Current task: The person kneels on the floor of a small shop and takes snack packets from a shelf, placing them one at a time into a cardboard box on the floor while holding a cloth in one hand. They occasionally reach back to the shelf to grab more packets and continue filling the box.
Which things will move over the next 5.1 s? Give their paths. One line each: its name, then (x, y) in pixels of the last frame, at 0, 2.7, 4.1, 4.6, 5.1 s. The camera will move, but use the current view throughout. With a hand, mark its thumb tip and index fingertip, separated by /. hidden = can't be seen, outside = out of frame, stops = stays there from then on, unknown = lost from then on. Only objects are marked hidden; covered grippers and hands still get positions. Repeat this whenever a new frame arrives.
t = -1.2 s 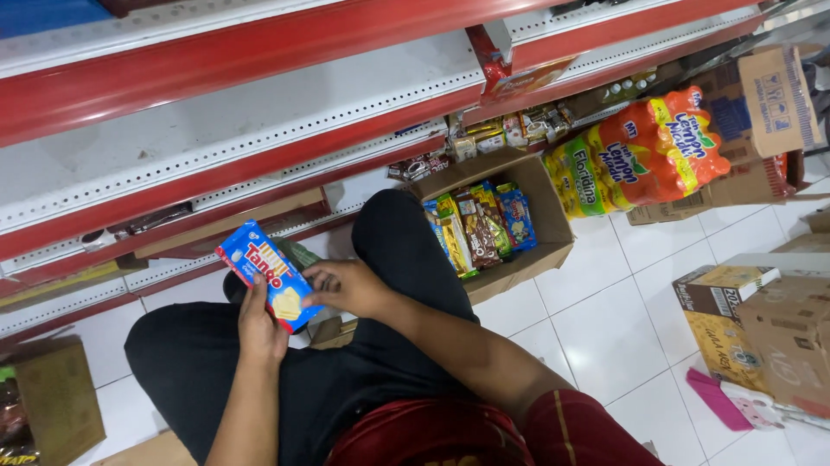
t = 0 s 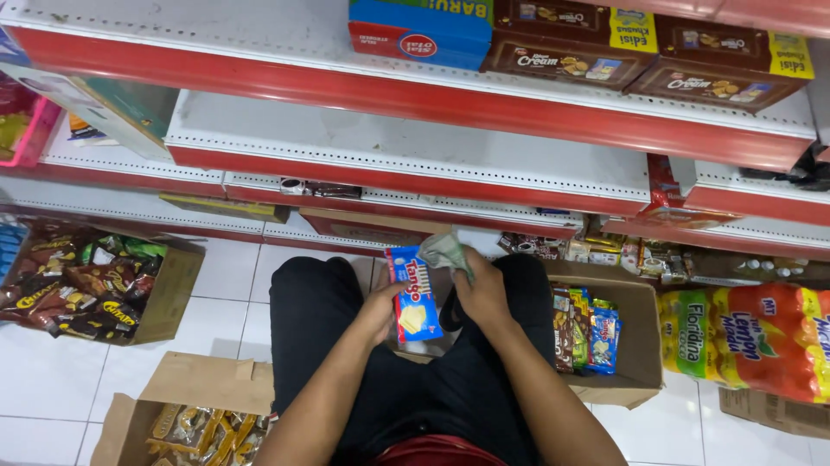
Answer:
blue Tango wafer packet: (414, 294) (797, 161) outside outside outside
green checked cloth: (445, 252) (464, 214) (665, 33) (670, 25) (670, 21)
left hand: (406, 279)/(402, 259) (455, 216)/(455, 184) (647, 57)/outside (651, 52)/outside (648, 50)/outside
right hand: (457, 268)/(458, 242) (785, 220)/outside outside outside outside

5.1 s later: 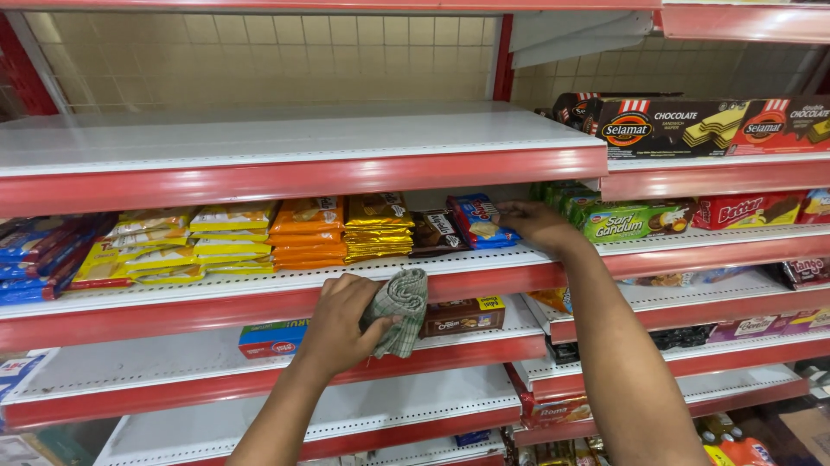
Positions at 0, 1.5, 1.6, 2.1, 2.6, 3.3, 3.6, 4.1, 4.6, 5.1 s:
green checked cloth: (399, 308) outside outside outside outside outside outside outside outside outside
left hand: (396, 321)/(383, 292) outside outside outside outside outside/(470, 448) outside outside outside outside
right hand: (494, 220)/(496, 210) outside outside outside outside outside outside outside outside outside

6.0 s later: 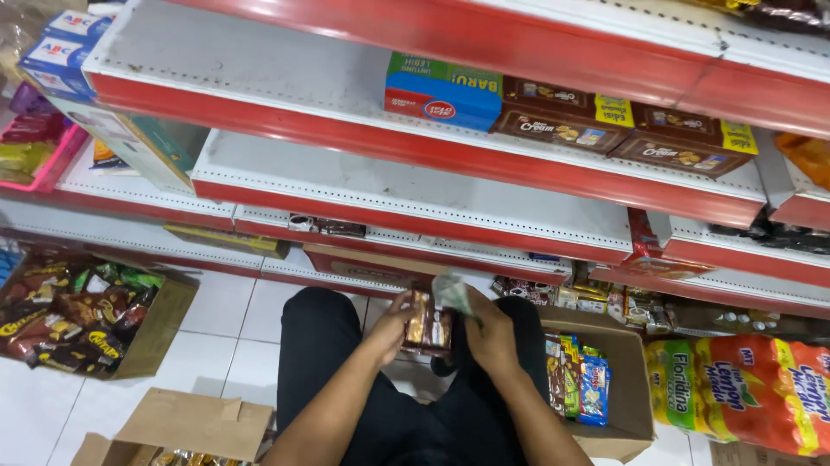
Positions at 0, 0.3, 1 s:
green checked cloth: (451, 294) (416, 319) hidden
left hand: (415, 300)/(419, 293) (397, 289)/(415, 302) (417, 296)/(430, 295)
right hand: (472, 315)/(464, 293) (439, 333)/(421, 318) unknown

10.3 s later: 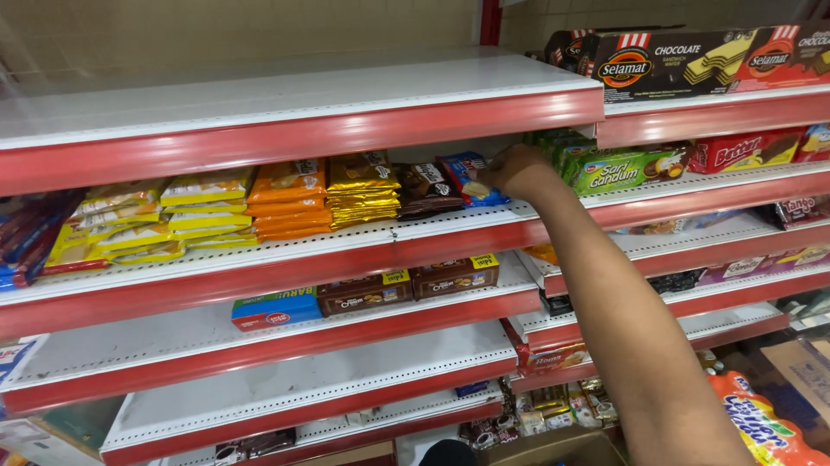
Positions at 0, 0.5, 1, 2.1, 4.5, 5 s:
right hand: (473, 180)/(489, 176) (471, 169)/(493, 151) (564, 373)/(555, 370) outside unknown

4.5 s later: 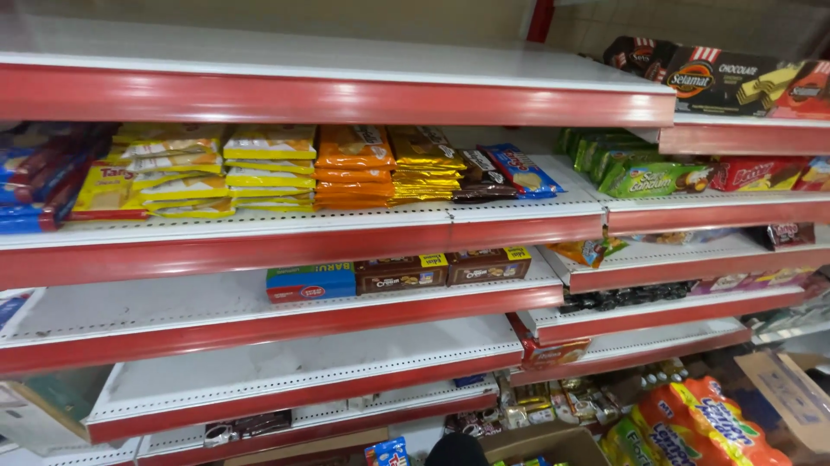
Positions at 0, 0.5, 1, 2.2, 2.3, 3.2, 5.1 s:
blue Tango wafer packet: hidden hidden outside outside outside outside (491, 164)

